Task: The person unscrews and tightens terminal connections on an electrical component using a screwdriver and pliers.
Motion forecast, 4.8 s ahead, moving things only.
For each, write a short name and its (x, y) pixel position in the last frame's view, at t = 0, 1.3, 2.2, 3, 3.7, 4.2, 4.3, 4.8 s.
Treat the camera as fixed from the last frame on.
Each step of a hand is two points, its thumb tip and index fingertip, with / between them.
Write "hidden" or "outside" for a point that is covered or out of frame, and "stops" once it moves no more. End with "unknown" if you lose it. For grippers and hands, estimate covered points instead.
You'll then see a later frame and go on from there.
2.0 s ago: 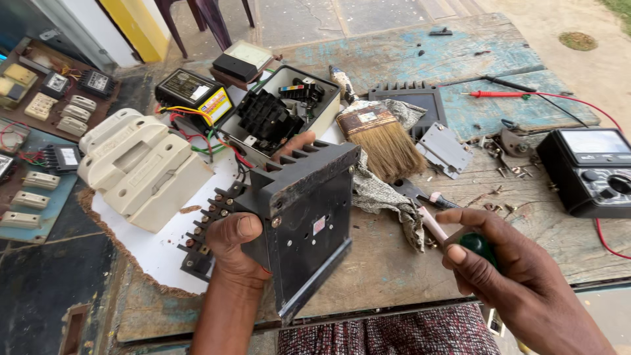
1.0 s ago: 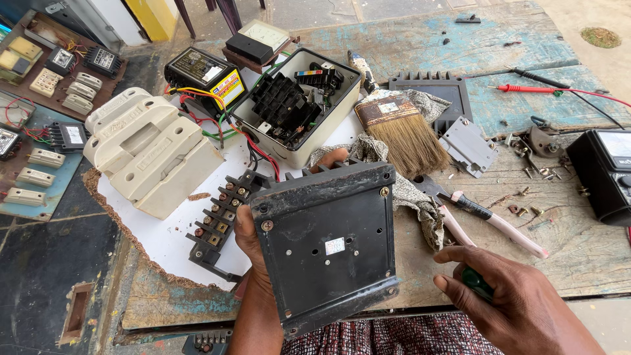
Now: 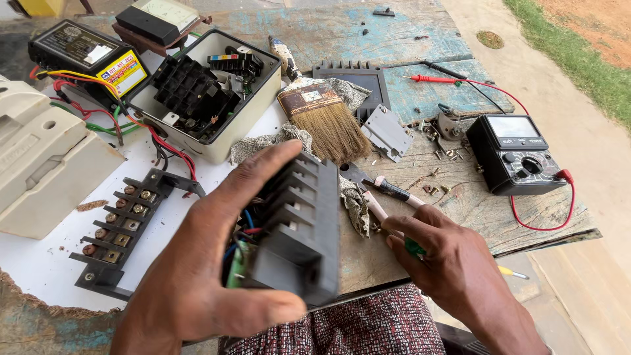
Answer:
black electrical component with screw terminals: (286, 225) (281, 252) (294, 258) (287, 258) stops
green-handled screwdriver: (418, 248) (424, 271) (396, 267) (387, 264) (385, 265) (381, 265) stops
small metal terminal screw: hidden (376, 248) (352, 229) (343, 231) hidden hidden hidden hidden
left hand: (290, 323)/(287, 151) (363, 251)/(365, 245) (314, 238)/(324, 216) (323, 241)/(333, 226) (333, 233)/(336, 217) (330, 237)/(336, 229) stops
right hand: (387, 242)/(379, 222) (393, 245)/(380, 237) (364, 223)/(364, 233) (353, 226)/(358, 234) (350, 225)/(353, 231) stops

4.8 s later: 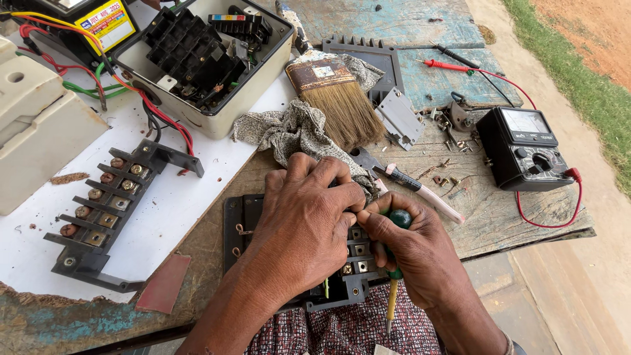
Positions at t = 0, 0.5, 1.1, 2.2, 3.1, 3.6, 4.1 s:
black electrical component with screw terminals: (310, 252) (310, 250) (315, 250) (316, 251) (322, 250) stops
green-handled screwdriver: (395, 259) (478, 214) (482, 160) (490, 156) (479, 142) (451, 146) (439, 147)
left hand: (349, 225)/(357, 215) (349, 222)/(355, 211) (351, 223)/(360, 213) (345, 220)/(364, 210) (433, 203)/(402, 181) (421, 205)/(412, 177) (409, 205)/(401, 187)
right hand: (366, 215)/(366, 219) (544, 117)/(503, 177) outside/(556, 110) (453, 156)/(489, 37) (462, 171)/(488, 73) (417, 182)/(451, 110) (395, 190)/(415, 144)

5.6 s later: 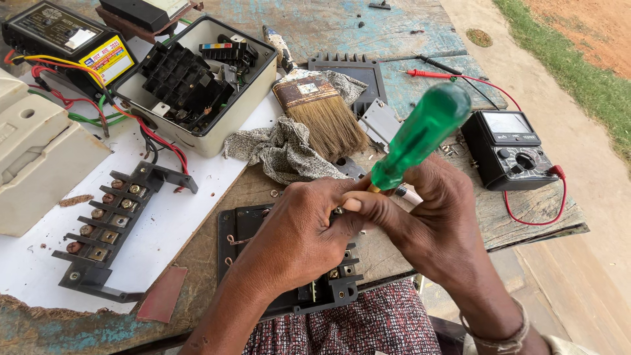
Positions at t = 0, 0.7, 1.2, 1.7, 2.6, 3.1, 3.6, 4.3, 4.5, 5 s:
green-handled screwdriver: (399, 158) (414, 169) (417, 150) (425, 149) (418, 157) (425, 158) (412, 159) (438, 178) (426, 180) (432, 172)
left hand: (365, 211)/(369, 200) (361, 214)/(371, 201) (360, 214)/(371, 204) (360, 218)/(368, 208) (322, 235)/(331, 228) (321, 241)/(334, 226) (322, 243)/(333, 227) (325, 245)/(333, 228) (324, 246)/(335, 229) (326, 245)/(333, 208)
right hand: (348, 205)/(367, 181) (364, 214)/(381, 160) (380, 182)/(484, 78) (390, 169)/(456, 68) (392, 178)/(461, 82) (380, 148)/(454, 37) (394, 183)/(430, 102) (393, 130)/(481, 42) (408, 187)/(461, 101) (414, 174)/(466, 108)

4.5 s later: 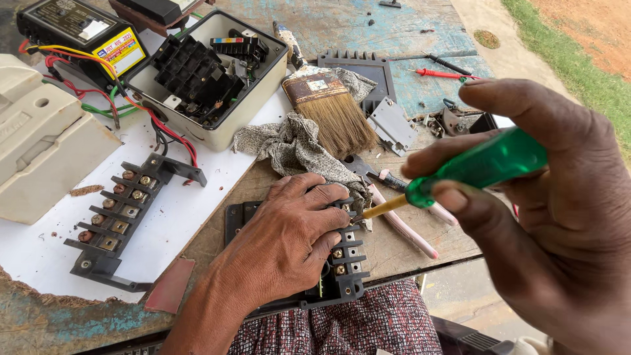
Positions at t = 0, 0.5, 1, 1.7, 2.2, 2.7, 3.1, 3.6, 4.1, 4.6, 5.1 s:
black electrical component with screw terminals: (302, 254) (302, 259) (300, 258) (298, 257) (296, 260) (284, 257) (288, 253) (283, 256) (282, 262) (303, 255) (325, 247)
green-handled screwdriver: (446, 180) (450, 172) (443, 179) (448, 180) (443, 172) (462, 164) (406, 190) (380, 225) (399, 223) (405, 225) (419, 227)
left hand: (332, 245)/(343, 228) (334, 244)/(342, 206) (333, 243)/(344, 215) (332, 244)/(345, 214) (327, 241)/(340, 209) (306, 239)/(316, 211) (321, 332)/(307, 199) (311, 325)/(307, 195) (326, 332)/(323, 193) (333, 335)/(326, 196) (337, 311)/(331, 198)
right hand: (427, 187)/(484, 102) (430, 174)/(487, 109) (409, 165)/(461, 82) (425, 182)/(474, 116) (435, 182)/(486, 108) (478, 139)/(518, 72) (368, 197)/(373, 202) (340, 226)/(365, 226) (357, 230)/(362, 230) (368, 233)/(369, 235) (382, 230)/(379, 228)

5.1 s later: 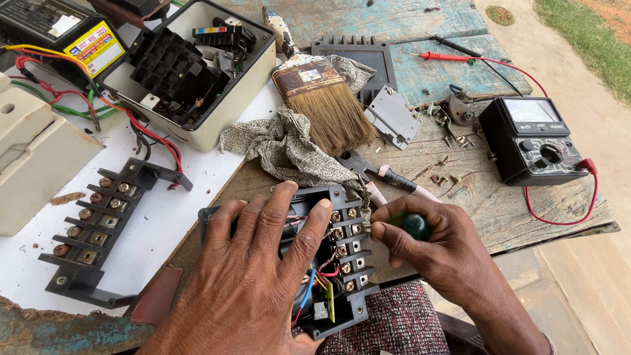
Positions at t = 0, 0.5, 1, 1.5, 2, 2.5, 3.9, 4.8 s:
black electrical component with screw terminals: (296, 264) (305, 258) (301, 259) (297, 257) (299, 253) (295, 247) (297, 227) (297, 227)
green-handled screwdriver: (416, 227) (404, 226) (413, 256) (404, 241) (397, 247) (509, 231) (396, 172) (350, 159)
left hand: (326, 322)/(314, 202) (337, 334)/(318, 203) (337, 323)/(326, 204) (315, 331)/(303, 207) (303, 327)/(295, 206) (271, 327)/(317, 191) (370, 204)/(353, 193) (353, 198)/(340, 177)
right hand: (376, 230)/(374, 228) (371, 224)/(366, 219) (369, 226)/(364, 233) (375, 247)/(383, 255) (369, 243)/(377, 239) (490, 175)/(473, 187) (502, 60)/(413, 160) (421, 233)/(434, 196)

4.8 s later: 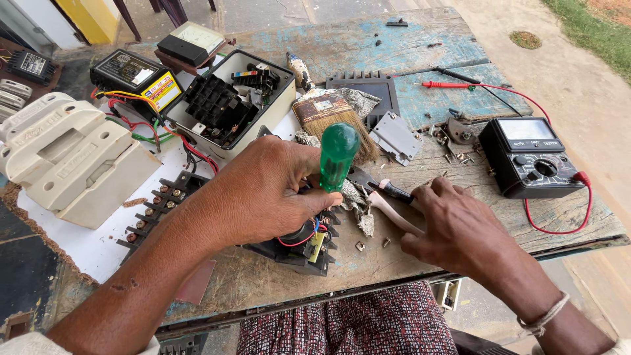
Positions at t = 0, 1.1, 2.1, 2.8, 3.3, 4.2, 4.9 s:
green-handled screwdriver: (333, 173) (363, 177) (287, 165) (189, 199) (202, 199) (343, 178) (349, 169)
pink-handled pliers: (386, 197) (454, 153) (421, 204) (403, 197) (410, 198) stops
left hand: (335, 202)/(326, 187) (348, 205)/(349, 187) (312, 197)/(313, 194) (248, 214)/(252, 203) (264, 211)/(269, 200) (347, 203)/(347, 198) (355, 200)/(341, 198)
right hand: (417, 242)/(430, 208) (514, 185)/(499, 112) (444, 242)/(442, 197) (396, 257)/(389, 225) (359, 263)/(360, 215) (420, 235)/(435, 194) (436, 244)/(454, 206)

